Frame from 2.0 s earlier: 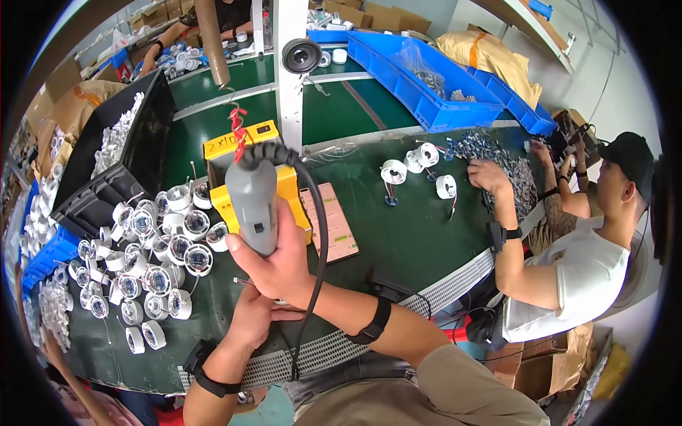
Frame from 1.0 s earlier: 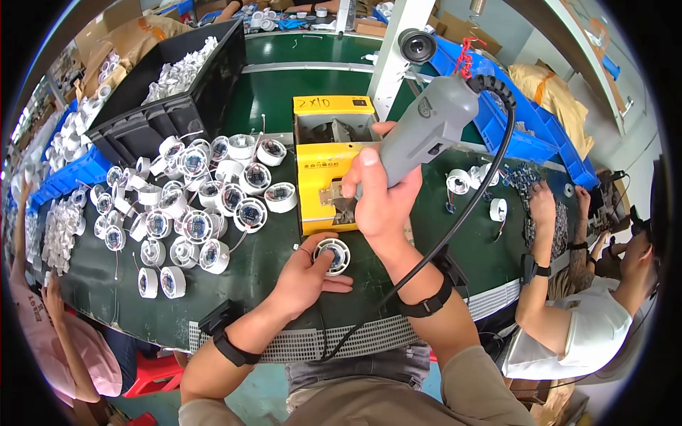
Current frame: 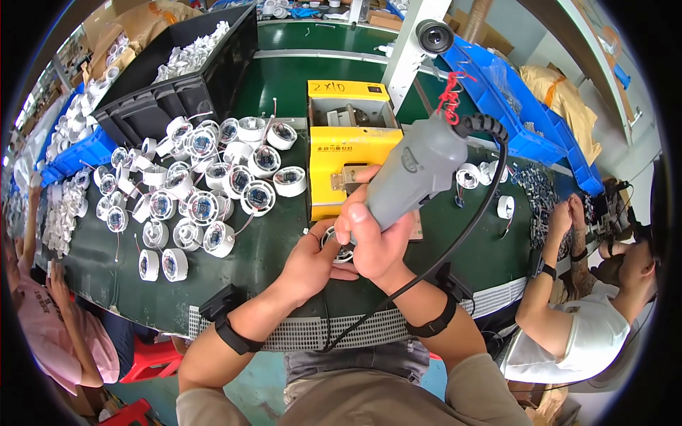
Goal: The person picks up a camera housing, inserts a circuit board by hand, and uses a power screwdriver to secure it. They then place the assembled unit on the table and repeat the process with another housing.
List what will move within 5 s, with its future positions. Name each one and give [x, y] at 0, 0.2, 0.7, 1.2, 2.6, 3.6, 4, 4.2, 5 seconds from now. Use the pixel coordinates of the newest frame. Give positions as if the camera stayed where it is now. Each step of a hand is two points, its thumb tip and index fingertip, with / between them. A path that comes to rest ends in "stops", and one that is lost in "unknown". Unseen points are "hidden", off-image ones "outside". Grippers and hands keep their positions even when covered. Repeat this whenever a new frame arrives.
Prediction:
gray power screwdriver: [410, 176] [400, 185] [290, 155] stops
smartphone with pink back: [415, 227] [415, 227] [415, 227] [406, 195] [406, 176] stops
white round camera housing: [339, 245] [341, 255] [269, 221] hidden [268, 187] stops
white round camera housing: [467, 176] [467, 176] [467, 176] [467, 176] [441, 185] [329, 252] [320, 240] [327, 245] [340, 243]
left hand: [340, 237]/[346, 225] [338, 238]/[345, 224] [264, 216]/[263, 203] [241, 195]/[221, 171] [336, 281]/[316, 278] [339, 257]/[326, 244] [324, 231]/[319, 217] [314, 224]/[331, 220] [308, 226]/[321, 209]
right hand: [352, 205]/[361, 175] [336, 220]/[347, 188] [398, 216]/[426, 179] [384, 214]/[414, 174] [441, 196]/[444, 176] [362, 244]/[345, 230] [358, 248]/[346, 250] [347, 260]/[349, 267] [365, 241]/[365, 231]

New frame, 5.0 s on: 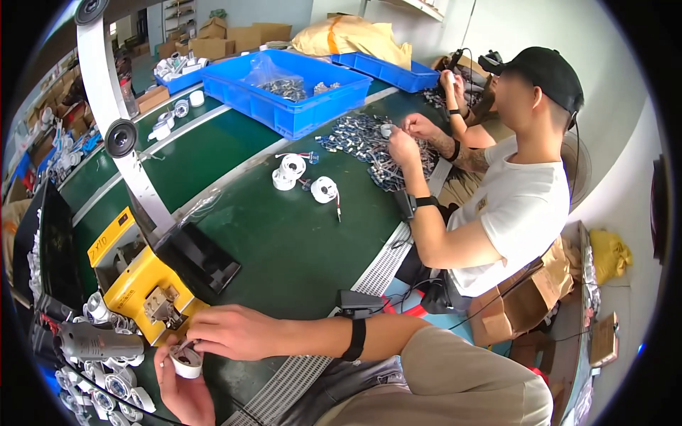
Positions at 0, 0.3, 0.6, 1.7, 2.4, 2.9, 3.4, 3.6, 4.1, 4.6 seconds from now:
gray power screwdriver: [101, 341] [101, 341] [101, 341] [101, 341] [125, 236] [130, 238] [159, 272] [169, 289] [171, 293] [131, 317]
white round camera housing: [186, 360] [185, 374] [194, 371] [217, 364] [218, 356] [213, 353] [203, 354] [203, 354] [205, 356] hidden
left hand: [162, 363]/[164, 341] [169, 379]/[169, 347] [177, 362]/[184, 350] [216, 361]/[213, 337] [220, 351]/[218, 333] [212, 348]/[212, 330] [201, 345]/[203, 332] [200, 346]/[202, 332] [199, 350]/[202, 334] [192, 355]/[192, 340]
right hand: [201, 345]/[193, 339] [196, 366]/[189, 363] [208, 361]/[201, 352] [149, 351]/[127, 315] [121, 272]/[122, 222] [123, 280]/[124, 237] [154, 322]/[144, 275] [164, 342]/[151, 291] [164, 350]/[152, 299] [161, 359]/[148, 312]

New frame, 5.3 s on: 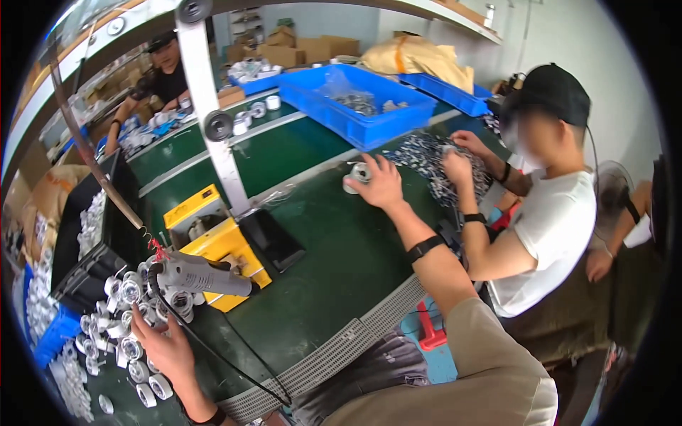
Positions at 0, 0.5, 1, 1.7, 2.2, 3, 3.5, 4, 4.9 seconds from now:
white round camera housing: [361, 173] [328, 209] [289, 321] [275, 317] [267, 309] [266, 317] [272, 314] [264, 301] [274, 300]
white round camera housing: [351, 184] [313, 238] stops
left hand: [166, 319]/[133, 303] [243, 349]/[234, 355] [280, 312]/[281, 290] [267, 298]/[280, 298] [260, 295]/[267, 289] [239, 290]/[270, 300] [249, 289]/[279, 297] [246, 287]/[265, 278] [264, 299]/[266, 270]
right hand: [349, 183]/[365, 158] [328, 222]/[324, 191] [298, 337]/[271, 297] [291, 293]/[286, 292] [284, 293]/[277, 295] [289, 317]/[289, 311] [293, 317]/[294, 308] [287, 292]/[284, 280] [288, 303]/[284, 292]

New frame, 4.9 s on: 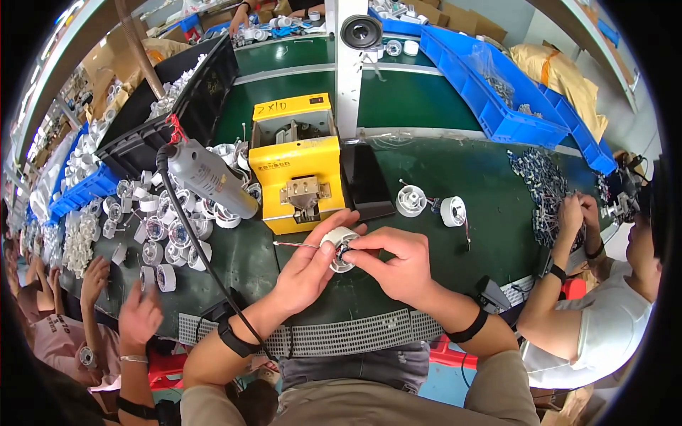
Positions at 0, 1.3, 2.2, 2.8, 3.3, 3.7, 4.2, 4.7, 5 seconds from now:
gray power screwdriver: [211, 178] [202, 168] [331, 116] [331, 116] [327, 114] [328, 114] [352, 167] [346, 173] [348, 172]
white round camera housing: [340, 249] hidden [329, 246] stops
left hand: [330, 242]/[347, 211] [339, 249]/[345, 227] [334, 240]/[343, 231] stops
right hand: [352, 258]/[355, 245] [228, 220]/[234, 159] [306, 127]/[314, 112] [298, 136]/[308, 123] [296, 137]/[306, 125] [297, 138]/[306, 131] [335, 179]/[338, 161] [323, 191]/[332, 172] [322, 195]/[330, 179]

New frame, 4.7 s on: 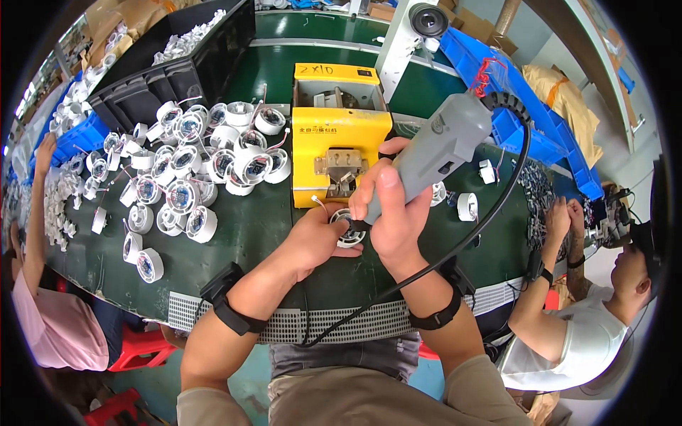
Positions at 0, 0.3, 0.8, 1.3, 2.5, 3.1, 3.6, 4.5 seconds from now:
gray power screwdriver: [435, 151] [431, 151] [257, 133] stops
white round camera housing: [347, 228] [349, 228] [253, 199] [254, 164] stops
white round camera housing: [437, 193] [437, 193] [449, 185] [462, 178] [315, 241] [339, 238] [332, 217] [348, 232]
left hand: [347, 221]/[355, 212] [348, 221]/[356, 211] [256, 200]/[253, 180] [327, 257]/[320, 241] [316, 214]/[330, 211] [334, 202]/[355, 213] [312, 195]/[336, 193] [345, 221]/[366, 198]
right hand: [385, 166]/[383, 149] [380, 169]/[379, 155] [418, 181]/[414, 150] [456, 199]/[462, 159] [365, 227]/[356, 222] [355, 247]/[363, 241] [366, 238]/[371, 218] [364, 232]/[377, 211]

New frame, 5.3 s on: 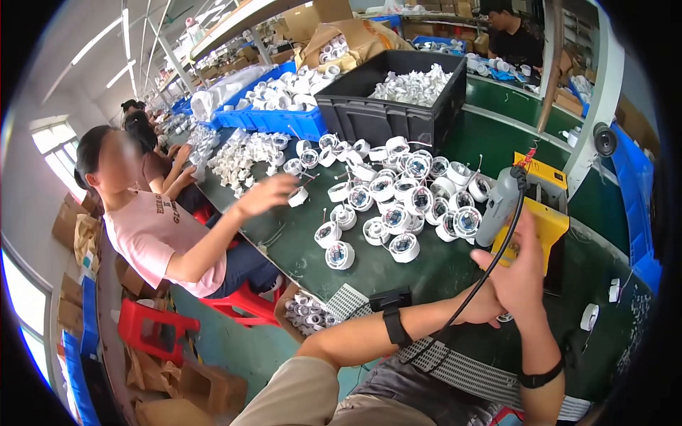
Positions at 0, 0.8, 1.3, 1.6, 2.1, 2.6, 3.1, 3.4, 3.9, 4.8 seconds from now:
gray power screwdriver: [499, 207] [605, 214] [599, 214] [599, 238] [584, 260] [583, 255] [576, 259] [582, 278] [540, 229] [540, 229]
white round camera housing: [504, 314] [499, 302] [500, 301] [499, 298] [499, 298] [499, 298] [501, 298] [487, 285] hidden hidden
white round camera housing: [589, 316] [589, 316] [589, 316] [589, 316] [589, 316] [589, 316] [589, 316] [589, 316] [589, 316] [509, 292]
left hand: [521, 302]/[527, 287] [505, 299]/[507, 292] [504, 296]/[511, 291] [505, 293]/[508, 287] [506, 294]/[512, 290] [506, 294]/[512, 288] [509, 291]/[511, 288] [484, 286]/[497, 276] [441, 230]/[457, 204] [507, 322]/[527, 276]
right hand: [495, 252]/[521, 208] [576, 217]/[578, 198] [567, 218]/[570, 203] [566, 241]/[568, 222] [549, 266]/[554, 242] [548, 265]/[552, 242] [538, 275]/[544, 247] [546, 290]/[561, 254] [584, 296]/[604, 279] [522, 315]/[541, 274]

